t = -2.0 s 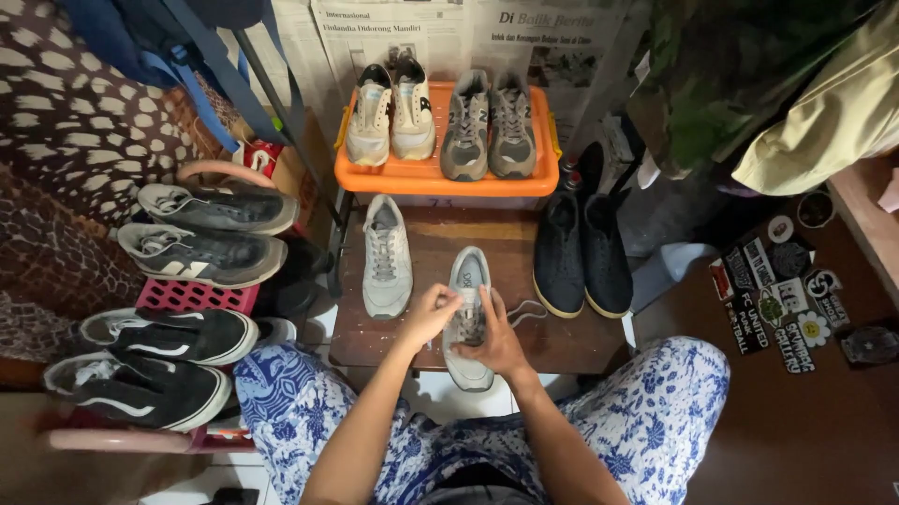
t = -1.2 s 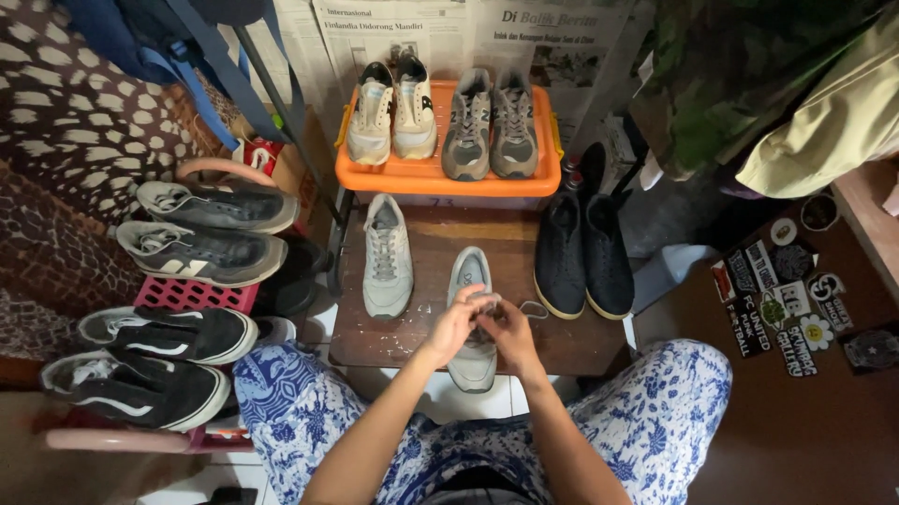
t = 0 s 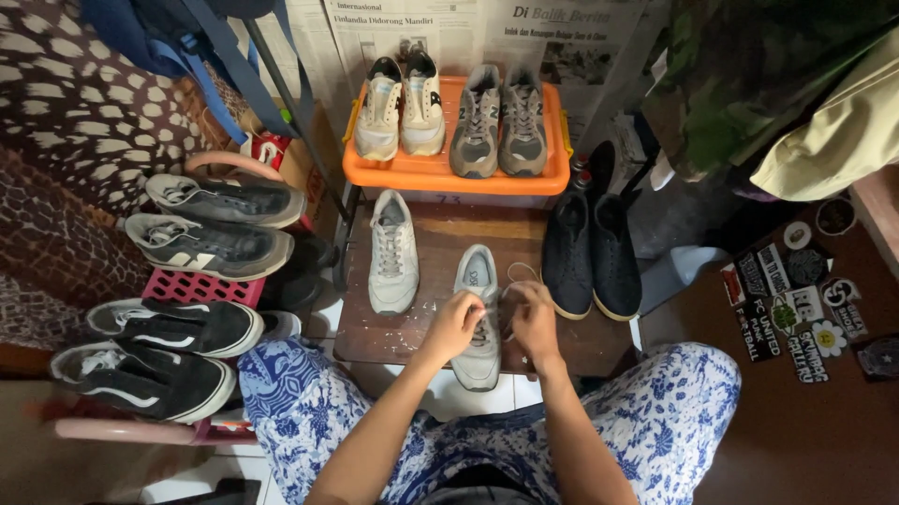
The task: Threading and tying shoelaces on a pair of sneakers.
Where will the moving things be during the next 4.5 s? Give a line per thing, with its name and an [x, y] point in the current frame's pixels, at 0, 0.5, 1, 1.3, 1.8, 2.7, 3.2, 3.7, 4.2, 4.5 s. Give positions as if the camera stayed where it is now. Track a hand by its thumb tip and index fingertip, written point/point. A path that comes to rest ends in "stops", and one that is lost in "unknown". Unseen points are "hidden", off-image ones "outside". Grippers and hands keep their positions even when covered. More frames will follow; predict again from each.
left hand: [485, 309]/[480, 308] [485, 322]/[483, 308] [477, 314]/[482, 308] [479, 310]/[477, 308] [475, 305]/[475, 305] [467, 301]/[467, 300] [479, 307]/[479, 305] [473, 300]/[467, 302] [457, 290]/[455, 290] [481, 303]/[477, 303]
right hand: [520, 305]/[509, 285] [484, 318]/[486, 311] [486, 313]/[482, 302] [482, 313]/[475, 307] [480, 316]/[480, 304] [489, 317]/[490, 316] [484, 316]/[486, 315] [481, 313]/[483, 302] [503, 319]/[506, 316] [483, 315]/[484, 310]

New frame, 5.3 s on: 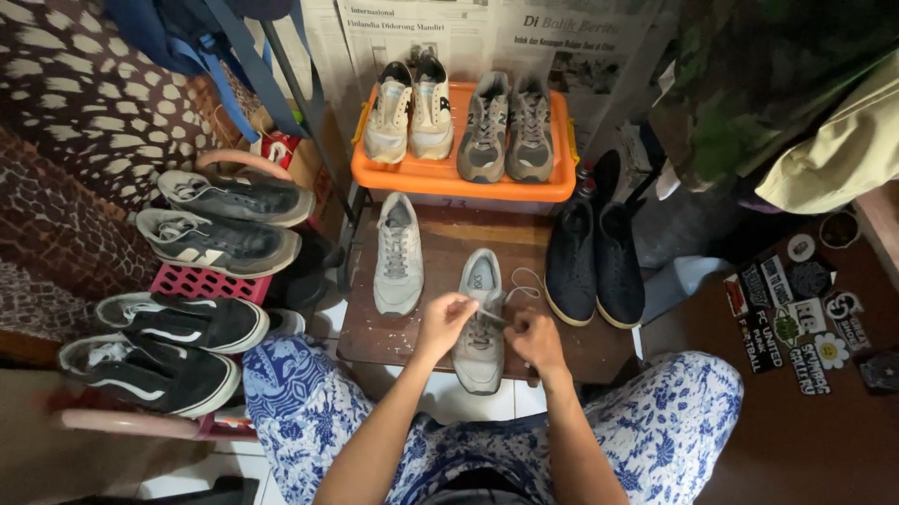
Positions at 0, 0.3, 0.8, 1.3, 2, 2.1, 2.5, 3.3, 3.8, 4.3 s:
right hand: [507, 329]/[518, 333] [484, 324]/[490, 326] [499, 322]/[494, 315] [498, 319]/[495, 314] [497, 320]/[495, 318] stops

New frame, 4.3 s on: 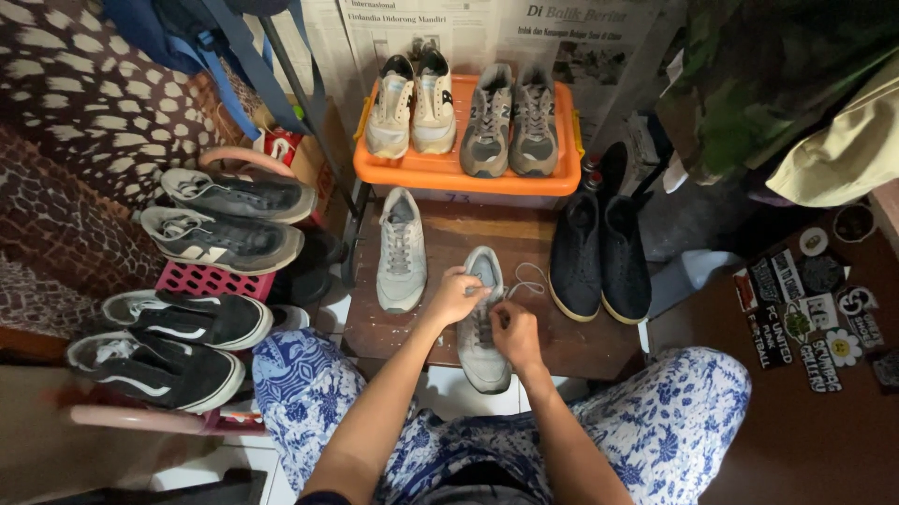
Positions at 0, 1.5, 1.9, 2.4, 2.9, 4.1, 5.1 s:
right hand: [492, 314]/[492, 313] [487, 321]/[488, 320] [484, 317]/[489, 313] [479, 319]/[482, 315] [473, 320]/[481, 316] [482, 318]/[485, 318] [490, 322]/[488, 302]

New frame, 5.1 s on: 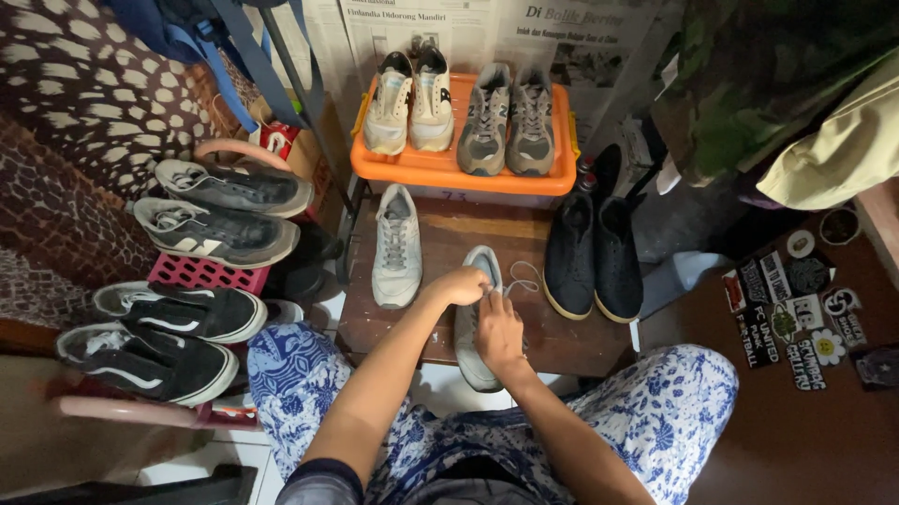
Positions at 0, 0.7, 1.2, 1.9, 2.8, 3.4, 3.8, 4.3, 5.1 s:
grey shoelace: [486, 293] [486, 294] [485, 301] [485, 302] [485, 299] [484, 298] [484, 297] [476, 306] [465, 302]
left hand: [477, 292]/[485, 295] [478, 290]/[487, 287] [481, 286]/[486, 289] [487, 289]/[485, 293] [476, 291]/[483, 291] [483, 283]/[489, 288] [481, 287]/[493, 288] [472, 297]/[468, 294] [411, 270]/[415, 276]
right hand: [486, 318]/[484, 297] [483, 317]/[483, 308] [485, 316]/[484, 304] [485, 312]/[487, 308] [479, 315]/[482, 305] [481, 313]/[484, 306] [473, 310]/[478, 310] [472, 326]/[490, 293] [472, 331]/[490, 293]

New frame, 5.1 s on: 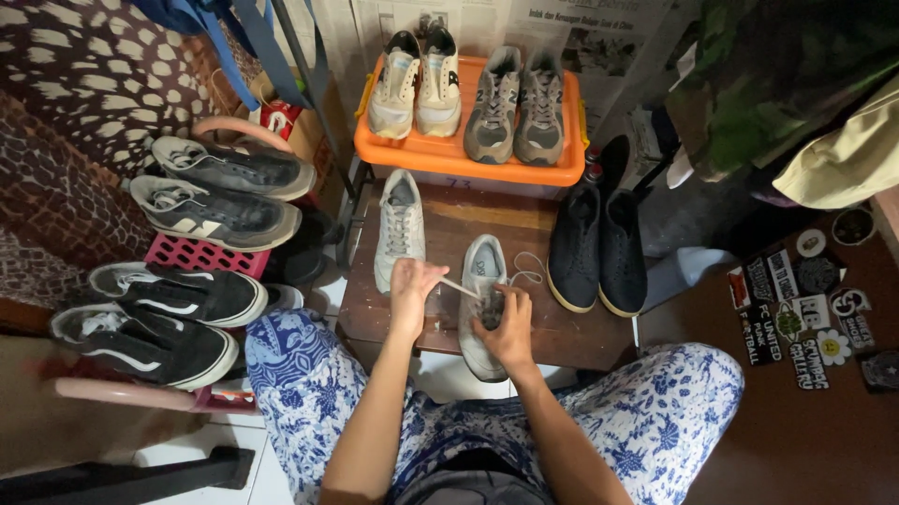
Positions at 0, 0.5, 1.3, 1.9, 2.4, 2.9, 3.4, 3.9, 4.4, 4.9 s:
grey shoelace: [471, 293] [481, 307] [476, 301] [474, 299] [478, 305] [476, 299] [478, 299] [482, 303] stops
left hand: [417, 260]/[420, 266] [476, 311]/[468, 307] [467, 290]/[448, 279] [443, 283]/[448, 289] [477, 313]/[467, 309] [464, 288]/[455, 287] [472, 294]/[465, 293] [472, 306]/[468, 311] [475, 310]/[472, 313] [479, 312]/[476, 313]
right hand: [476, 323]/[496, 285] [475, 320]/[496, 286] [471, 317]/[496, 285] [473, 322]/[495, 286] [474, 320]/[496, 286] [473, 320]/[496, 286] [478, 308]/[482, 292] [491, 310]/[492, 299] [484, 313]/[486, 302] [484, 314]/[487, 310]

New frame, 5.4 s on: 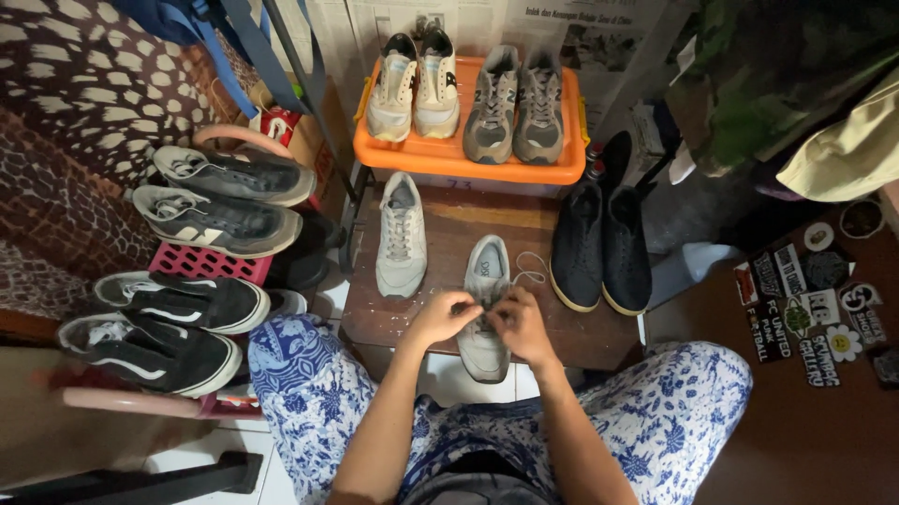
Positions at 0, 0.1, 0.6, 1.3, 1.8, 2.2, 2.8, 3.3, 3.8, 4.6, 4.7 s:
left hand: [480, 310]/[477, 312] [476, 309]/[473, 313] [480, 309]/[474, 312] [478, 308]/[478, 309] [472, 305]/[477, 300] stops
right hand: [489, 313]/[491, 317] [501, 316]/[508, 318] [502, 313]/[510, 313] [484, 312]/[487, 314] [482, 310]/[484, 314] [493, 302]/[490, 292] [490, 301]/[486, 292] [486, 301]/[483, 291] [486, 298]/[482, 291] [505, 290]/[503, 292] [511, 290]/[506, 293]

